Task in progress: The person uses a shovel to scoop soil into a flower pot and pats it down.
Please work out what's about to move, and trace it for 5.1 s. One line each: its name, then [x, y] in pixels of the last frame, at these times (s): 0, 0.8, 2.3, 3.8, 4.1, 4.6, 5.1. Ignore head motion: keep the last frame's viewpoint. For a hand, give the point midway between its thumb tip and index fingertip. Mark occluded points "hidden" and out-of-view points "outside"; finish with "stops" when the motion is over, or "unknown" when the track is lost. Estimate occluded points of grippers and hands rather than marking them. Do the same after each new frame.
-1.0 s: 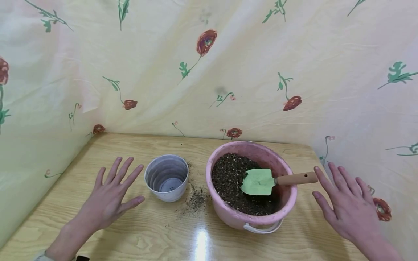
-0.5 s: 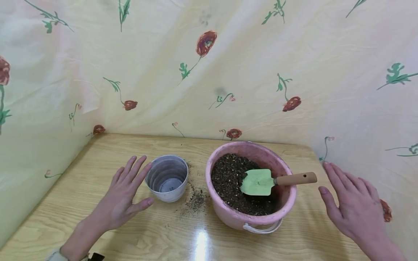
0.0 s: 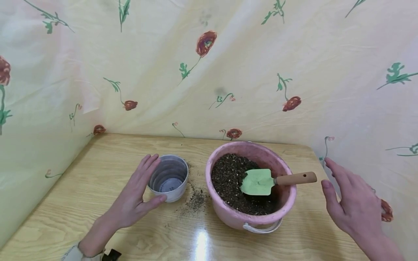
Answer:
green trowel with wooden handle: [272, 181] [272, 181] [271, 182] [259, 185] [257, 185] [253, 184] [252, 185]
left hand: [170, 178] [195, 178] [219, 152] stops
right hand: [334, 172] [299, 173] [288, 180] [270, 187] [266, 186] [262, 185] [263, 189]

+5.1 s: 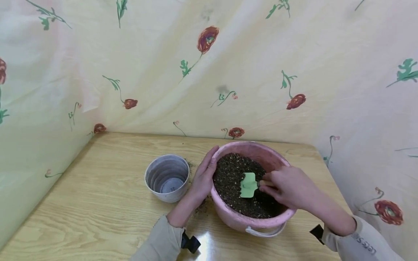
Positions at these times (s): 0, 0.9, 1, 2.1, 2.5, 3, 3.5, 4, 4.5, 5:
green trowel with wooden handle: [256, 185] [252, 186] [251, 186] [248, 186] [248, 185] [254, 185] [257, 182] [261, 180] [263, 177] [265, 178]
right hand: [267, 189] [261, 187] [260, 187] [259, 189] [258, 188] [266, 189] [271, 189] [276, 187] [275, 181] [277, 181]

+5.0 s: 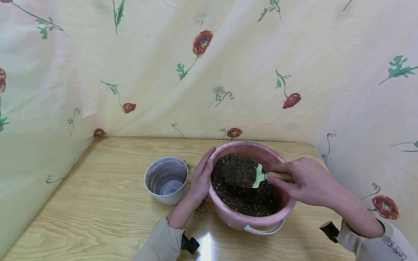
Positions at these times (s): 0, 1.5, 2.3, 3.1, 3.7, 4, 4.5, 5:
green trowel with wooden handle: [263, 176] [266, 174] [262, 168] [257, 154] [260, 149] [264, 145] [268, 138] [251, 130]
left hand: [220, 153] [224, 154] [219, 152] [202, 150] [188, 148] [185, 146] [173, 145] [167, 148]
right hand: [274, 179] [276, 176] [273, 171] [270, 154] [274, 151] [279, 147] [283, 141] [266, 132]

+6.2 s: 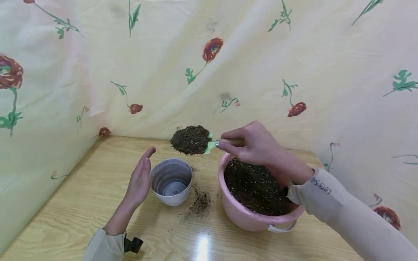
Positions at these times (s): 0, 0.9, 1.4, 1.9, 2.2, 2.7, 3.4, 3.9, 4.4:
green trowel with wooden handle: [213, 144] [199, 155] [196, 158] [192, 161] [191, 163] [191, 167] [191, 170] [191, 171] [194, 167]
right hand: [227, 149] [210, 156] [214, 161] [209, 163] [209, 164] [209, 166] [208, 168] [209, 166] [213, 162]

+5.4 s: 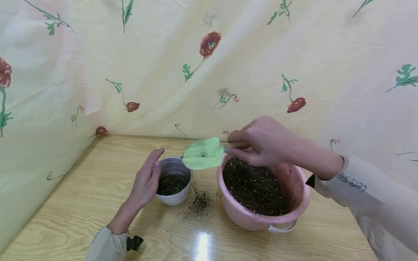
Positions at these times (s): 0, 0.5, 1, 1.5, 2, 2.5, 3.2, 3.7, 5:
green trowel with wooden handle: [221, 151] [252, 154] [279, 162] [284, 164] [286, 163] [279, 166] [269, 171] [268, 170] [257, 176]
left hand: [168, 156] [193, 166] [210, 171] [223, 170] [233, 170] [235, 176] stops
right hand: [245, 152] [269, 158] [299, 168] [303, 169] [303, 170] [288, 168] [284, 175] [281, 175] [268, 176]

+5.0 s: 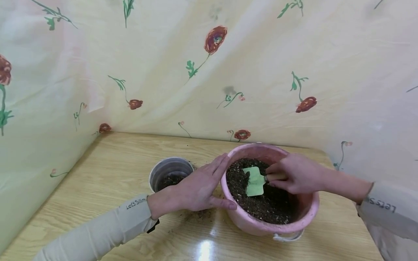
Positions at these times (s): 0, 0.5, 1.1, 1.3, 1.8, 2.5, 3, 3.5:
green trowel with wooden handle: [263, 180] [262, 181] [263, 181] [267, 179] [275, 177] [279, 170] [276, 171] [272, 166]
right hand: [274, 181] [274, 185] [275, 182] [279, 182] [288, 179] [294, 173] [288, 172] [286, 169]

